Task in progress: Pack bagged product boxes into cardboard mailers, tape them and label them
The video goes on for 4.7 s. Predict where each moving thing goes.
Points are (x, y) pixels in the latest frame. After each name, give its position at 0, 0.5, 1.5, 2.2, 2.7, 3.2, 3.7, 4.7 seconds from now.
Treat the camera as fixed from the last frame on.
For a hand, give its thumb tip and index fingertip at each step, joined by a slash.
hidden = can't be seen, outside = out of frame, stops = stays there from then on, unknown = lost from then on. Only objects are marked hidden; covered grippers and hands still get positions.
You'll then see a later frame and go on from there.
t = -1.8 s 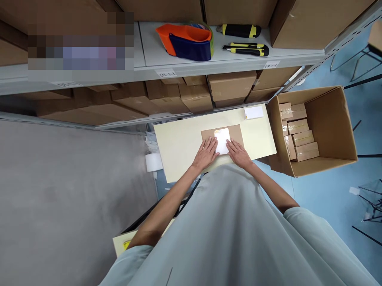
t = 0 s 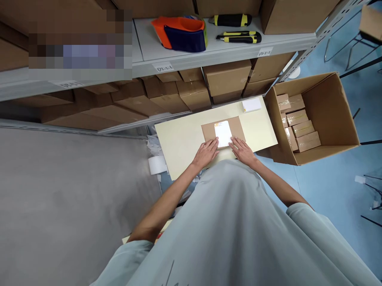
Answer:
small cardboard mailer with white label: (223, 133) (223, 133) (223, 133) (219, 132) (205, 125) stops
orange and blue tape dispenser: (181, 34) (181, 34) (181, 34) (181, 34) (181, 34) (181, 34) (172, 28) (223, 123)
left hand: (218, 151)/(221, 141) (217, 136)/(216, 124) (219, 138)/(219, 127) (205, 140)/(203, 134) (191, 133)/(188, 127) (184, 104)/(175, 91) (182, 52)/(182, 28) (226, 130)/(226, 134)
right hand: (234, 151)/(228, 143) (227, 139)/(223, 130) (223, 135)/(219, 127) (233, 131)/(236, 125) (221, 123)/(224, 115) (210, 98)/(210, 83) (184, 34)/(181, 28) (222, 125)/(223, 128)

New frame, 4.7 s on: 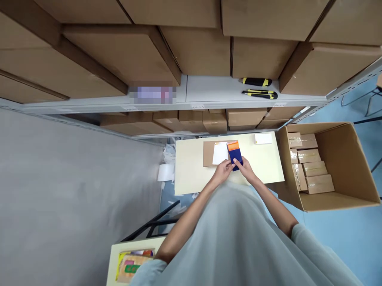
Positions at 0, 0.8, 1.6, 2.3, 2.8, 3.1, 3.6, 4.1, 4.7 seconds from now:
orange and blue tape dispenser: (235, 155) (245, 161) (245, 171) (229, 185) (236, 186) (250, 185) (260, 166) (256, 160) (255, 161)
left hand: (237, 164)/(236, 166) (241, 157)/(241, 154) (241, 170)/(242, 170) (219, 184)/(219, 185) (231, 177)/(229, 180) (227, 173)/(226, 175) (226, 171)/(224, 173) (223, 167)/(223, 167) (230, 160)/(228, 161)
right hand: (234, 158)/(234, 159) (244, 169)/(245, 164) (244, 180)/(247, 174) (226, 195)/(231, 185) (236, 197)/(241, 190) (252, 194)/(255, 190) (259, 173)/(261, 168) (255, 166)/(258, 162) (254, 166)/(257, 163)

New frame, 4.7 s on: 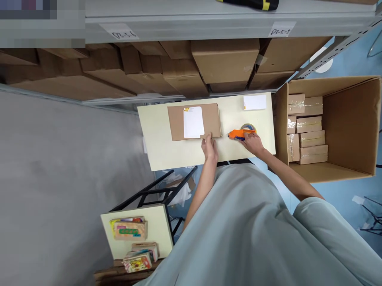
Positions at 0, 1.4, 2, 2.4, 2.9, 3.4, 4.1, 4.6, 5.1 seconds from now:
small cardboard mailer with white label: (195, 122) (210, 120) (214, 128) (212, 136) (211, 139) (216, 144) (214, 145) (208, 142) (211, 141)
orange and blue tape dispenser: (242, 133) (243, 152) (246, 136) (232, 148) (234, 161) (270, 147) (250, 134) (240, 148) (253, 158)
left hand: (208, 133)/(207, 134) (219, 110)/(202, 96) (226, 127)/(219, 107) (229, 130)/(225, 115) (233, 133)/(231, 125) (235, 134)/(234, 127) (215, 130)/(205, 124) (226, 129)/(214, 117) (229, 131)/(221, 119)
right hand: (240, 140)/(244, 136) (245, 159)/(244, 155) (245, 143)/(248, 137) (234, 152)/(234, 147) (239, 162)/(235, 160) (268, 153)/(270, 148) (247, 141)/(251, 136) (239, 155)/(242, 151) (253, 164)/(254, 159)

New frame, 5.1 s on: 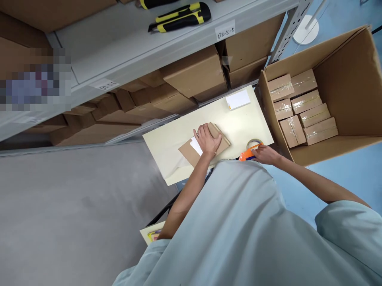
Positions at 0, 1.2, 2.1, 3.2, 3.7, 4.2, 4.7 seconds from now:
orange and blue tape dispenser: (251, 152) (240, 145) (252, 128) (181, 91) (74, 21) (85, 33) (94, 38)
left hand: (219, 133)/(208, 124) (225, 146)/(223, 142) (232, 151)/(231, 147) (169, 126)/(162, 107) (104, 83)/(75, 49) (169, 133)/(160, 119) (215, 147)/(214, 139)
right hand: (252, 158)/(252, 152) (238, 153)/(242, 148) (250, 136)/(255, 129) (179, 106)/(181, 93) (69, 33)/(75, 26) (102, 51)/(85, 23) (234, 135)/(231, 135)

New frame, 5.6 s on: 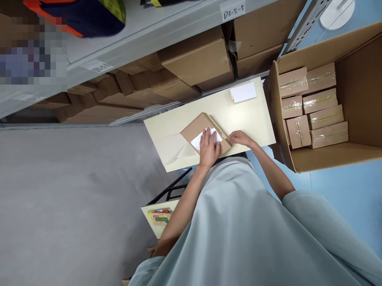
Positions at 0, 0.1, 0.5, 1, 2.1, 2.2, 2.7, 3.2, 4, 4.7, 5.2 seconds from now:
small cardboard mailer with white label: (207, 138) (207, 138) (206, 138) (208, 138) (207, 138) (208, 138) (209, 134) (207, 134) (208, 135) (204, 136) (199, 127)
left hand: (219, 142)/(217, 132) (219, 142)/(217, 132) (219, 142)/(217, 131) (219, 142)/(216, 131) (206, 131)/(204, 122) (196, 122)/(192, 113) (182, 125)/(186, 123) (192, 144)/(188, 135) (188, 134)/(192, 134) (189, 138)/(188, 133) (183, 148)/(185, 137)
right hand: (229, 138)/(228, 140) (229, 139)/(228, 140) (229, 138)/(229, 140) (237, 128)/(240, 132) (234, 130)/(233, 133) (237, 131)/(236, 137) (230, 131)/(232, 132) (219, 133)/(232, 129) (224, 130)/(227, 131) (214, 134)/(221, 135) (215, 139)/(218, 130)

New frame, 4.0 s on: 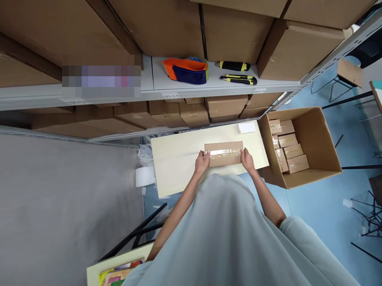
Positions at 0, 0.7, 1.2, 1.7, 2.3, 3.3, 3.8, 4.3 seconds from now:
small cardboard mailer with white label: (224, 153) (222, 154) (216, 148) (215, 151) (233, 161) (316, 150) (294, 138) (289, 133)
left hand: (209, 152)/(209, 153) (210, 154)/(207, 152) (200, 164)/(201, 156) unknown
right hand: (241, 149)/(239, 151) (234, 151)/(236, 153) (232, 156)/(232, 151) (231, 146)/(230, 146) (253, 164)/(251, 157) (321, 158)/(316, 156) (299, 141)/(293, 139) (286, 139)/(283, 137)

